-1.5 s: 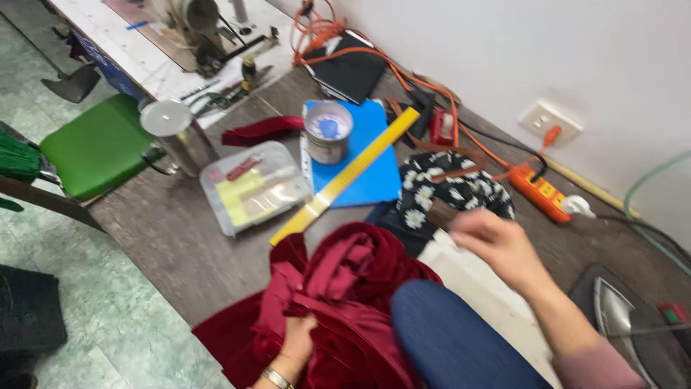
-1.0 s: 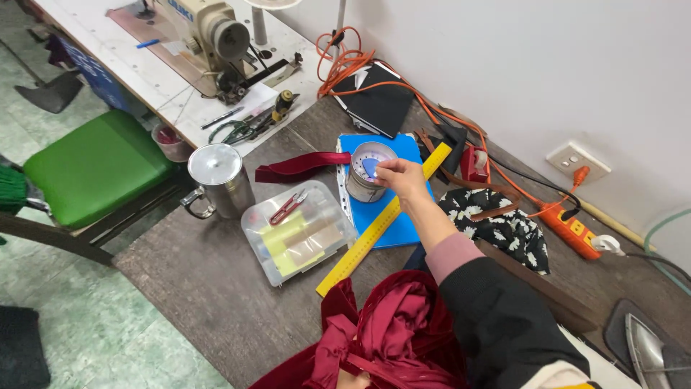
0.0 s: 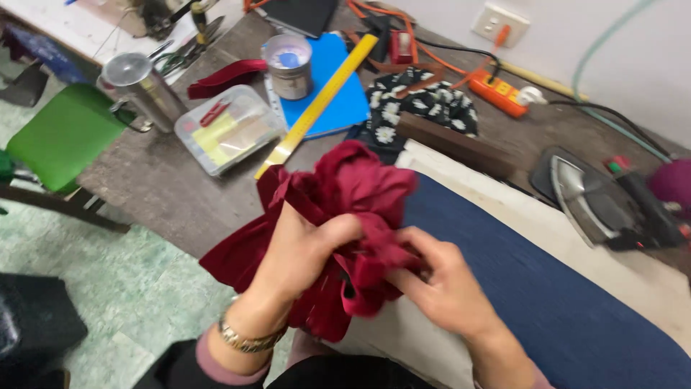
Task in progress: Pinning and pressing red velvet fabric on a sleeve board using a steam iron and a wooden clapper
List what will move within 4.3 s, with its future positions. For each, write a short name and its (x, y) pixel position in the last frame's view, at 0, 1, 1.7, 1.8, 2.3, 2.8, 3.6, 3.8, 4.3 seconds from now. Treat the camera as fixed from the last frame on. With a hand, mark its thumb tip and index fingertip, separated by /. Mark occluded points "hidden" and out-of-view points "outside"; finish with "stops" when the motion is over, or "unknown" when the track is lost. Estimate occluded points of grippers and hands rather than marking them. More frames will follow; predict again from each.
red velvet garment: (329, 238) (509, 293) (514, 296) (511, 295) (506, 298) (505, 298) (508, 290) (509, 292) (514, 296)
left hand: (366, 221)/(359, 217) (530, 225)/(513, 221) (491, 269)/(467, 230) (481, 269)/(468, 234) (481, 272)/(459, 234) (484, 278)/(462, 239) (488, 300)/(481, 239) (482, 281)/(475, 225) (480, 277)/(476, 227)
right hand: (387, 271)/(382, 257) (631, 292)/(609, 284) (633, 295)/(611, 287) (630, 300)/(612, 281) (635, 294)/(615, 288) (635, 295)/(615, 291) (634, 299)/(615, 282) (631, 299)/(612, 281) (631, 299)/(605, 280)

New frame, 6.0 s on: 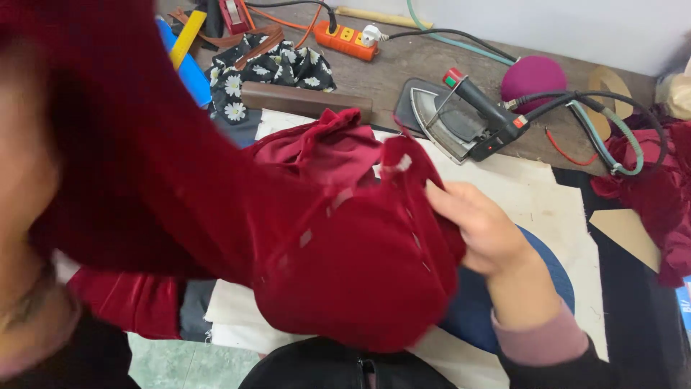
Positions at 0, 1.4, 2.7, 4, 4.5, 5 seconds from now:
red velvet garment: (281, 216) (308, 221) (292, 219) (283, 224) (288, 234) (290, 223)
right hand: (425, 189)/(406, 213) (393, 182)/(381, 182) (393, 178)/(388, 187) (397, 178)/(395, 188) (384, 207)/(374, 208) (385, 209)/(362, 203)

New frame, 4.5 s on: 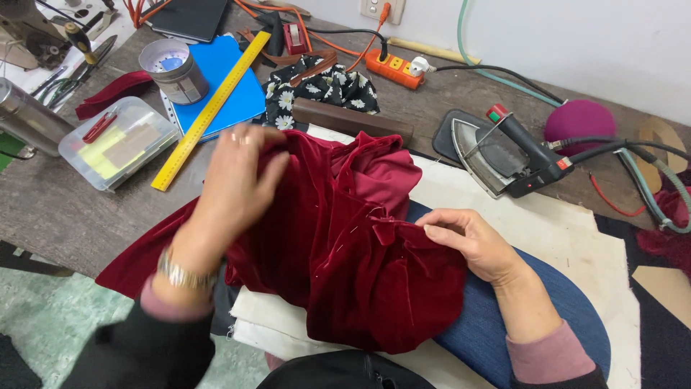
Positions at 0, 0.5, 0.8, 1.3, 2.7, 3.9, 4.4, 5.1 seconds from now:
red velvet garment: (329, 243) (334, 233) (313, 244) (302, 247) (275, 228) (268, 147) (284, 192) (247, 176)
left hand: (288, 160)/(286, 142) (277, 138)/(285, 116) (250, 193)/(259, 166) (276, 220)/(285, 197) (209, 209)/(217, 202) (255, 10)/outside (220, 185)/(228, 127) (89, 74)/(95, 54)
right hand: (422, 231)/(413, 230) (426, 232)/(403, 223) (409, 279)/(373, 279) (363, 205)/(356, 181) (385, 166)/(372, 163) (399, 169)/(396, 147) (298, 314)/(329, 290) (345, 288)/(362, 238)

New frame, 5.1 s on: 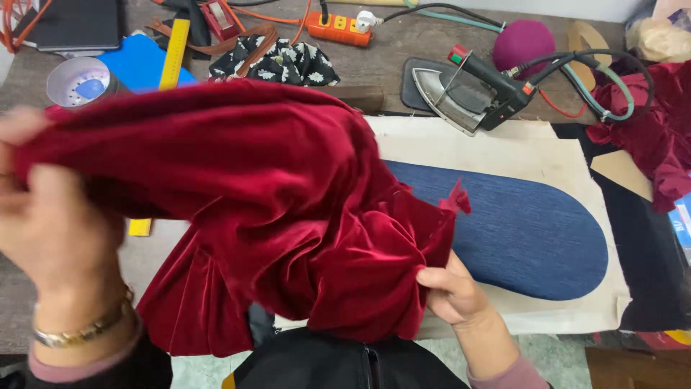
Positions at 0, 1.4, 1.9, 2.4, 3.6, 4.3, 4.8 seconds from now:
red velvet garment: (292, 205) hidden (191, 218) (153, 240) (320, 279) (352, 335) (398, 259)
blue padded sleeve board: (453, 225) (447, 216) (442, 216) (443, 210) (470, 182) stops
right hand: (416, 275)/(405, 222) (507, 261)/(486, 243) (506, 265)/(496, 248) (497, 252)/(484, 236) (427, 273)/(408, 284) (444, 352)/(443, 339) (520, 247)/(515, 245)

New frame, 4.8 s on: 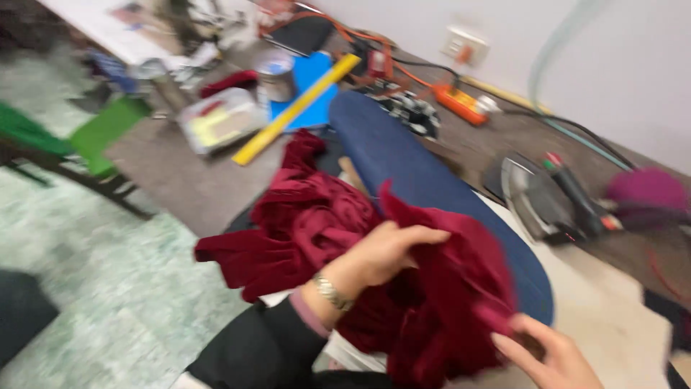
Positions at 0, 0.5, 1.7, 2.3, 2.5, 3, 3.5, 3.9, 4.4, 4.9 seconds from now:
red velvet garment: (373, 265) (370, 260) (363, 256) (351, 257) (348, 257) (347, 253) (342, 252) (342, 254) (342, 256) (348, 251)
left hand: (431, 252)/(446, 240) (410, 274)/(374, 262) (406, 265)/(408, 254) (402, 266)/(403, 263) (395, 265)/(390, 254) (383, 271)/(382, 259) (369, 250)/(367, 249) (381, 264)/(373, 245) (371, 250)/(368, 245) (443, 328)/(441, 315)
right hand: (496, 342)/(493, 339) (489, 313)/(479, 308) (457, 315)/(461, 299) (448, 310)/(447, 314) (449, 312)/(450, 321) (448, 316)/(442, 316) (457, 309)/(443, 323) (468, 308)/(453, 326) (477, 306)/(458, 330) (453, 296)/(448, 321)

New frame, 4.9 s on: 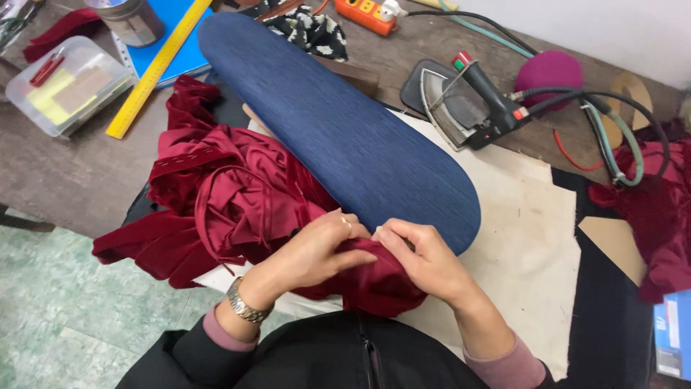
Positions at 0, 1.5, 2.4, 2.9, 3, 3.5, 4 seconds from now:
red velvet garment: (254, 211) (271, 216) (284, 217) (280, 220) (279, 220) (274, 222) (303, 211)
left hand: (373, 262)/(371, 249) (326, 254)/(326, 243) (363, 236)/(362, 231) (341, 249)/(342, 242) (340, 243)/(343, 238) (348, 262)/(344, 256) (436, 239)/(428, 244)
right hand: (377, 227)/(378, 253) (442, 251)/(440, 251) (475, 249)/(453, 244) (460, 255)/(458, 242) (450, 267)/(450, 250) (458, 293)/(460, 295) (508, 258)/(515, 254)

